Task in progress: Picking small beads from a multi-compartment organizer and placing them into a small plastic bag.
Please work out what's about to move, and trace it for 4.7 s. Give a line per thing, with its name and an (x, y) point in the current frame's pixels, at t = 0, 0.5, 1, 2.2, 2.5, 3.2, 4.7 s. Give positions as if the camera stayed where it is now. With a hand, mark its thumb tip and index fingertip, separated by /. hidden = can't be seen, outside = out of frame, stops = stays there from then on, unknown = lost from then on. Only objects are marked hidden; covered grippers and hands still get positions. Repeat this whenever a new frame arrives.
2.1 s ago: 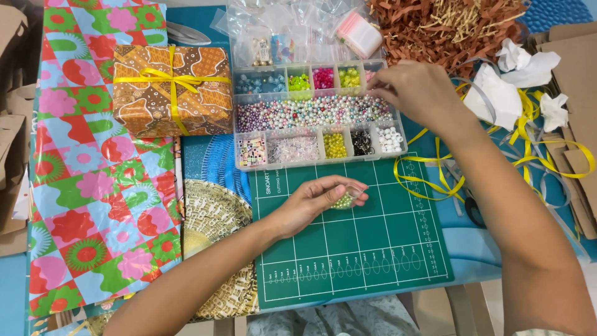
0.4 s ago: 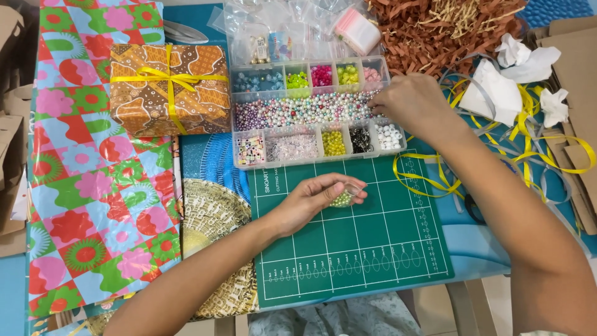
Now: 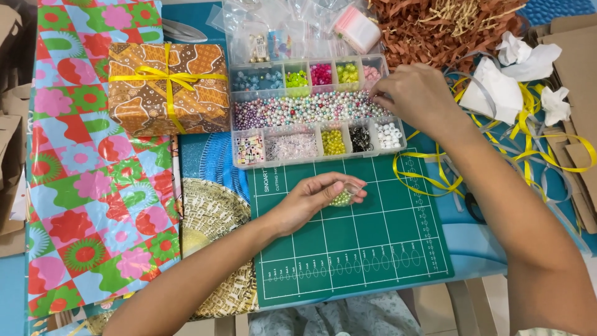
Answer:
right hand: (377, 98)/(380, 95) (379, 107)/(377, 103) (373, 102)/(373, 94) (358, 184)/(350, 178) (360, 184)/(349, 177) (365, 106)/(360, 104) (364, 98)/(365, 98)

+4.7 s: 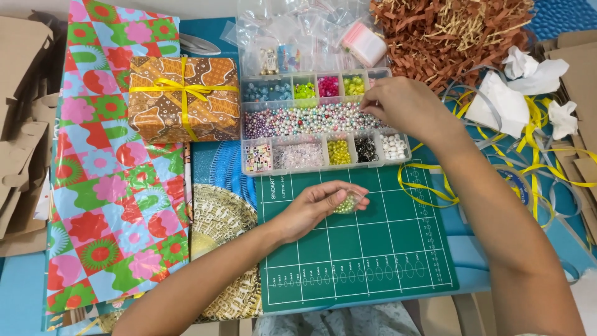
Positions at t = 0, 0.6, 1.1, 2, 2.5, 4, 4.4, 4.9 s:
small clear plastic bag of green beads: (346, 203) (346, 203) (347, 203) (349, 199) (353, 201) (352, 214) (352, 210) (354, 209)
left hand: (345, 190)/(364, 189) (346, 189)/(365, 189) (347, 190)/(367, 189) (350, 189)/(366, 186) (360, 218)/(368, 183) (354, 197)/(373, 195) stops
right hand: (369, 110)/(370, 110) (371, 115)/(371, 110) (370, 115)/(370, 111) (371, 190)/(363, 179) (361, 198)/(362, 193) (390, 142)/(375, 138) (384, 106)/(387, 112) (387, 104)/(395, 118)

